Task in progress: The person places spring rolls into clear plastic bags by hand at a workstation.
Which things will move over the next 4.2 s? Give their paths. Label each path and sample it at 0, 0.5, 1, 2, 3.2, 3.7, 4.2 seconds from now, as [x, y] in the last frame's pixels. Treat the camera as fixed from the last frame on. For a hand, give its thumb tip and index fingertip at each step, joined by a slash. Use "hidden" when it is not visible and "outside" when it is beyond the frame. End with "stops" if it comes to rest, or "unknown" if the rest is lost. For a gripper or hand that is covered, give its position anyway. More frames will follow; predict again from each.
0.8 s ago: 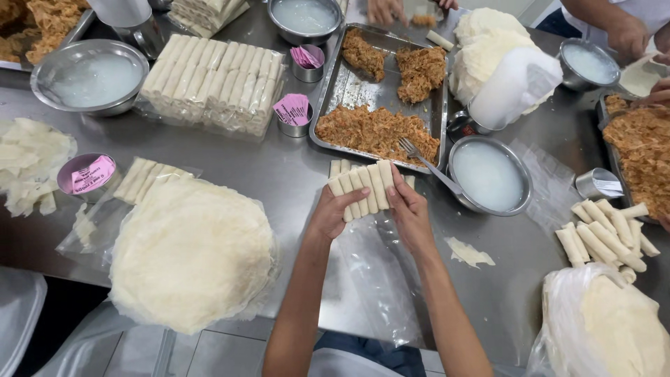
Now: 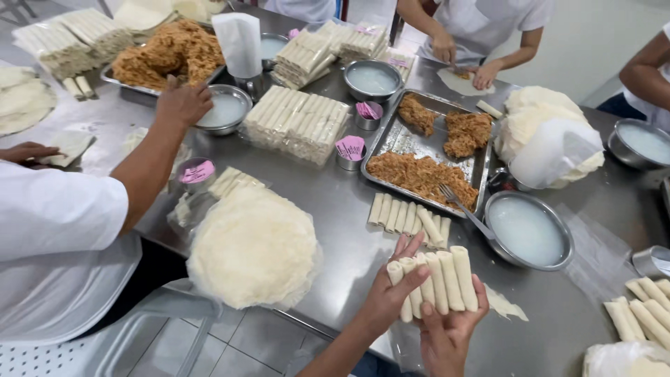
bunch of spring rolls: [433, 283] [463, 352] outside outside [442, 355] [431, 355] [410, 301]
clear plastic bag: [403, 314] [403, 314] [403, 314] [420, 297] [425, 303] [420, 308] [409, 280]
left hand: [429, 272]/[425, 240] [432, 344]/[410, 280] [406, 368]/[403, 361] [425, 349]/[407, 359] [417, 365]/[408, 374] [404, 373]/outside [422, 358]/[407, 366]

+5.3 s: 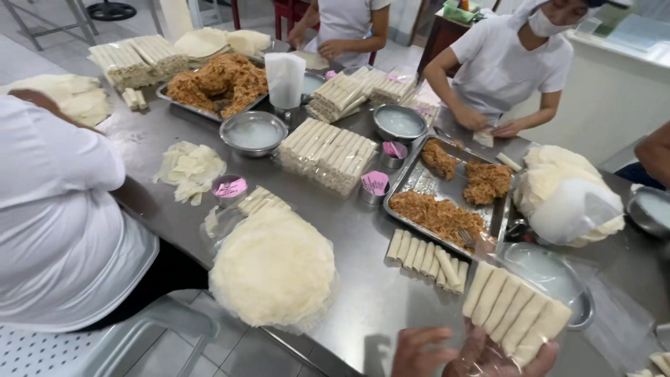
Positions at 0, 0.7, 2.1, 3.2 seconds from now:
bunch of spring rolls: [514, 311] [537, 318] [420, 344] [410, 327]
clear plastic bag: [510, 314] [528, 330] [432, 364] [417, 355]
left hand: outside/[455, 358] outside/[471, 368] [412, 357]/[412, 315] [402, 344]/[396, 309]
right hand: [478, 331]/[551, 353] [505, 347]/[575, 360] outside/[434, 373] outside/[399, 365]

